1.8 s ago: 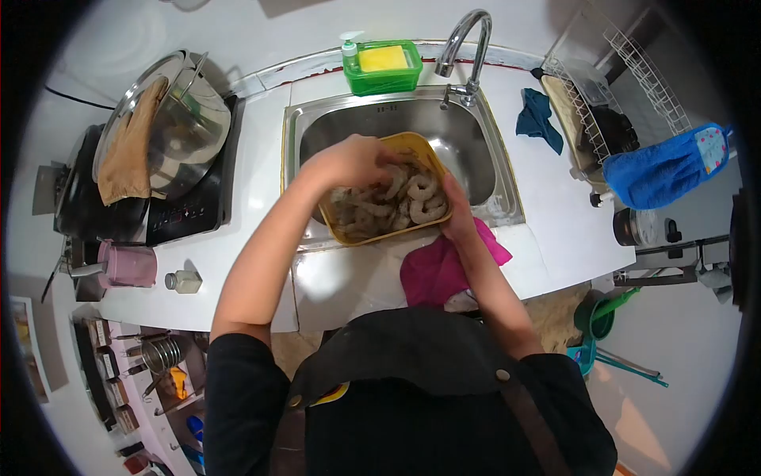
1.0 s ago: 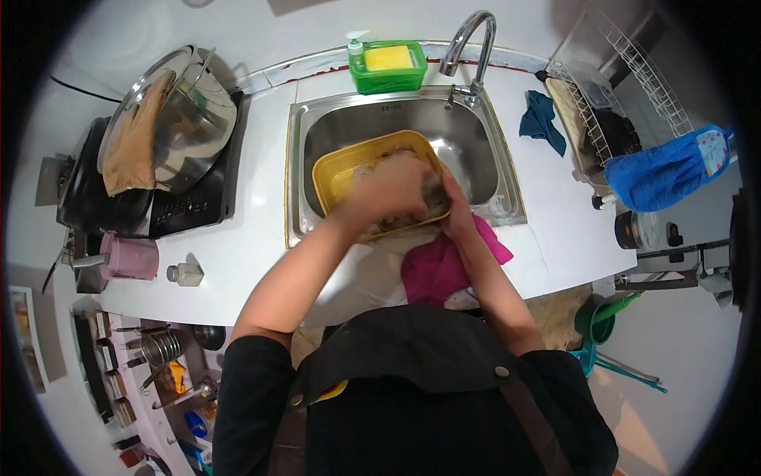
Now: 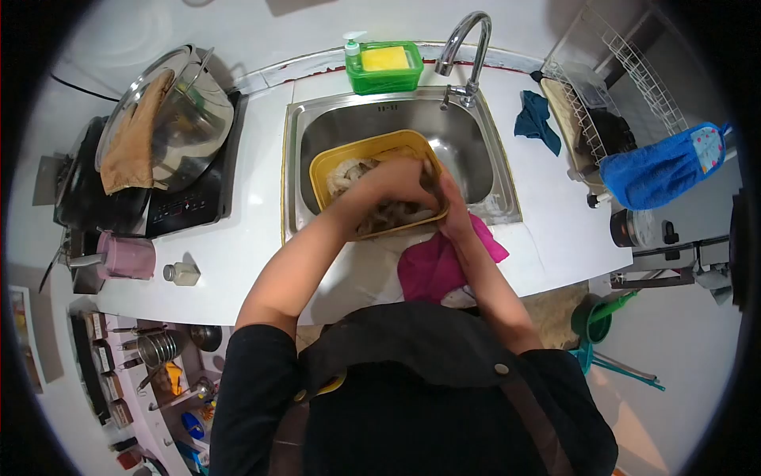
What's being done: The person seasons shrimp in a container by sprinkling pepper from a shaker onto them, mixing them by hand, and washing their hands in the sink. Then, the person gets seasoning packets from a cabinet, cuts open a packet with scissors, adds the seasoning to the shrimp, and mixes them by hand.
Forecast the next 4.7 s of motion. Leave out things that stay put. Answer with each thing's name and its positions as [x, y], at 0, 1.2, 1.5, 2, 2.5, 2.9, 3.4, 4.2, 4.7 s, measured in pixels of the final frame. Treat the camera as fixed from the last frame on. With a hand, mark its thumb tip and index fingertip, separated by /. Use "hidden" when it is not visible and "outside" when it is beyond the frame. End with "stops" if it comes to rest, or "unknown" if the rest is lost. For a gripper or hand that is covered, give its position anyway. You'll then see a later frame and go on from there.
yellow plastic container: [378, 184] [380, 186] [375, 184] [380, 184] [377, 185] [344, 242] [345, 248] stops
pile of raw shrimp: [380, 192] [385, 194] [392, 194] [387, 192] [391, 187] [348, 247] [348, 259] stops
left hand: [432, 205]/[417, 185] [374, 179]/[378, 144] [378, 217]/[388, 166] [376, 189]/[393, 162] [383, 204]/[392, 180] [322, 234]/[331, 221] [334, 249]/[323, 227] [323, 228]/[323, 226] [313, 224]/[316, 225]
right hand: [448, 171]/[426, 155] [443, 169]/[421, 155] [441, 168]/[421, 155] [443, 167]/[420, 152] [443, 171]/[422, 153] [401, 218]/[388, 198] [367, 205]/[364, 208] [366, 205]/[351, 212] [370, 203]/[353, 209]

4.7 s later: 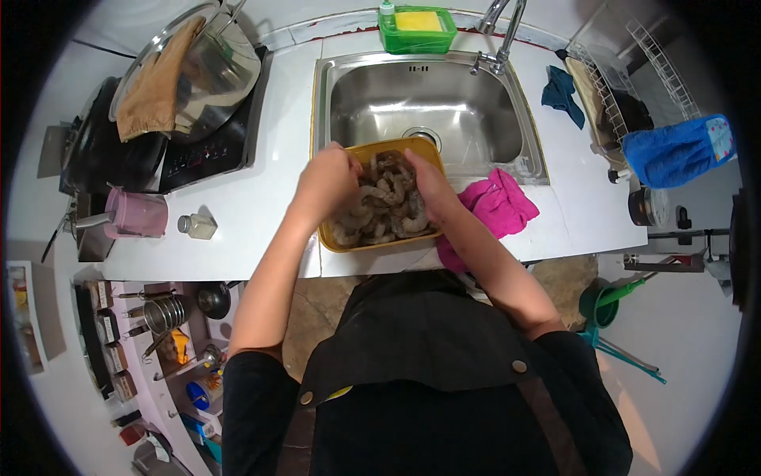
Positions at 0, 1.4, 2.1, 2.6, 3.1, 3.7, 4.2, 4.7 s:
left hand: [350, 166]/[352, 168] [347, 236]/[367, 214] [367, 209]/[370, 167] [363, 230]/[359, 165] [369, 203]/[366, 161] [379, 201]/[381, 162] [368, 232]/[370, 197] [358, 208]/[362, 172]
right hand: [407, 151]/[388, 157] [417, 228]/[394, 191] [393, 208]/[385, 165] [409, 221]/[393, 164] [401, 206]/[392, 170] [393, 189]/[390, 163] [410, 226]/[400, 195] [396, 209]/[388, 175]

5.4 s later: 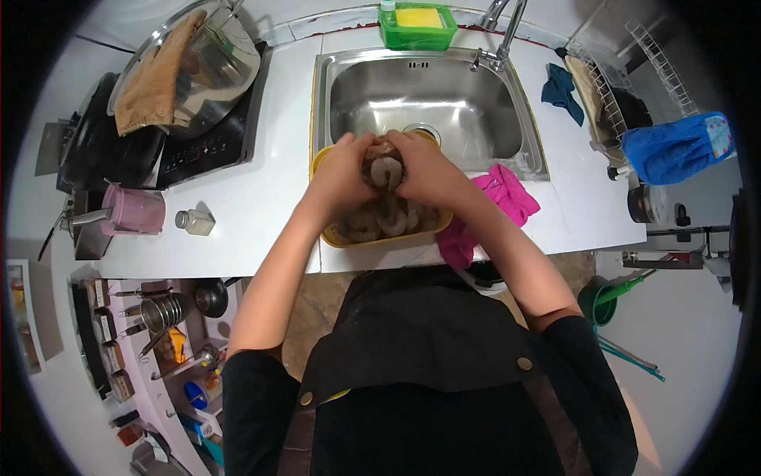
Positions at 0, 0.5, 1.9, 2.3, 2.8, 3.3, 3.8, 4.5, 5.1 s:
left hand: [372, 194]/[374, 144] [371, 232]/[368, 175] [355, 207]/[368, 166] [370, 220]/[371, 180] [373, 199]/[367, 170] [367, 197]/[373, 154] [377, 220]/[360, 168] [365, 233]/[353, 183] [379, 216]/[368, 171]
right hand: [396, 188]/[388, 142] [404, 217]/[386, 171] [408, 214]/[385, 165] [399, 215]/[381, 182] [408, 204]/[402, 173] [402, 196]/[388, 155] [406, 209]/[392, 176] [416, 217]/[416, 207] [401, 216]/[388, 175]

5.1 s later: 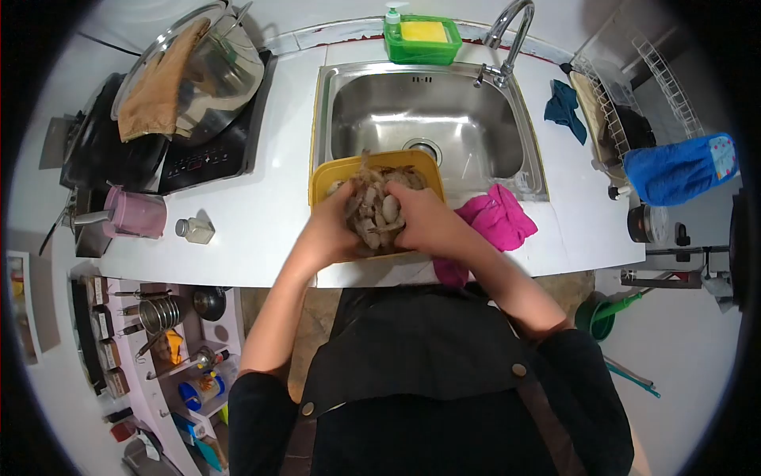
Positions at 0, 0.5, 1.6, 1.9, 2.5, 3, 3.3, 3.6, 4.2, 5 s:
yellow plastic container: [377, 205] [377, 205] [377, 205] [377, 205] [337, 214] [275, 235] stops
pile of raw shrimp: [376, 209] [378, 218] [379, 220] [372, 217] [346, 217] [279, 234] stops
left hand: [374, 237]/[365, 191] [365, 227]/[368, 175] [370, 223]/[380, 184] [354, 224]/[366, 192] [299, 239]/[297, 203] [344, 142]/[351, 124] [453, 122]/[459, 121] [484, 108]/[483, 109] [451, 110]/[447, 114] [478, 84]/[470, 81]
right hand: [396, 237]/[385, 195] [396, 217]/[391, 188] [401, 217]/[385, 191] [401, 224]/[381, 194] [488, 76]/[487, 80] [491, 56]/[477, 63] [442, 75]/[439, 83] [496, 65]/[486, 65] [450, 80]/[454, 89] [453, 87]/[451, 93]

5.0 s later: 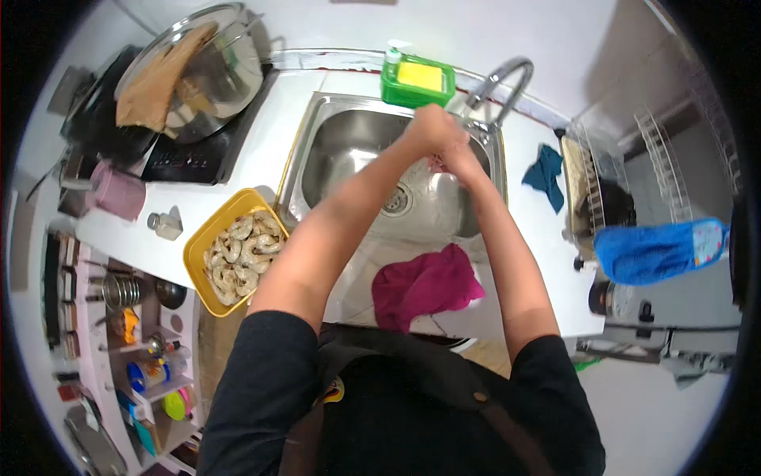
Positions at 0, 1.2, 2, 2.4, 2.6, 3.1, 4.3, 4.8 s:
plastic jar with blue lid: [145, 375] [145, 375] [145, 375] [145, 375] [148, 377] [149, 387] [181, 386] [181, 386]
clear bottle with yellow cap: hidden [173, 355] [173, 355] hidden hidden hidden [174, 345] [174, 339]
left hand: [455, 141]/[449, 136] [278, 402]/[275, 392] [258, 453]/[259, 450] [155, 398]/[156, 396] [142, 387]/[144, 386] [152, 395]/[153, 395] [167, 374]/[160, 374] [177, 374]/[169, 373]
right hand: [431, 139]/[429, 145] [444, 286]/[451, 266] [181, 383]/[176, 383] [190, 383]/[191, 380] [206, 368]/[209, 364] [194, 376]/[196, 374] [164, 348]/[160, 345] [164, 365]/[160, 361]

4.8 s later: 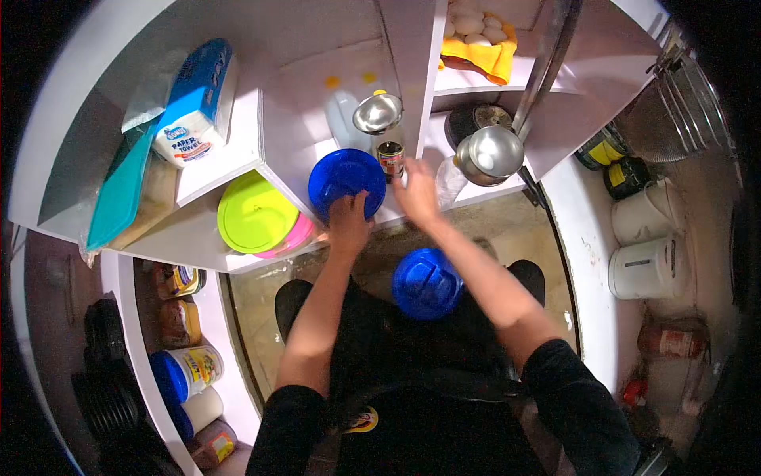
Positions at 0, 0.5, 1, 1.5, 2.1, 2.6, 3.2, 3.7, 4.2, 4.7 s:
clear plastic tub of packets: [347, 194] [365, 231] [369, 219] [373, 217] [362, 191] [367, 187] [371, 206] [377, 212] [376, 207] [377, 199]
round blue lid: [347, 184] [363, 219] [367, 204] [373, 202] [437, 278] [437, 283] stops
blue seasoning packet: hidden hidden hidden hidden [348, 191] [353, 188] [344, 167] [347, 207] hidden hidden
left hand: [371, 218]/[363, 195] [319, 247]/[339, 233] [339, 225]/[357, 209] [343, 208]/[365, 193] [344, 216]/[337, 212] [344, 170]/[342, 171] [336, 175]/[332, 170] [348, 205]/[342, 203] [369, 212]/[365, 213] [359, 183]/[358, 183]
right hand: [397, 179]/[403, 162] [356, 207]/[352, 218] [376, 189]/[361, 197] [358, 196]/[364, 199] [410, 282]/[428, 284] [425, 279]/[433, 277] [395, 241]/[390, 234] [394, 248]/[392, 241] [397, 241]/[395, 236] [396, 235]/[392, 232]

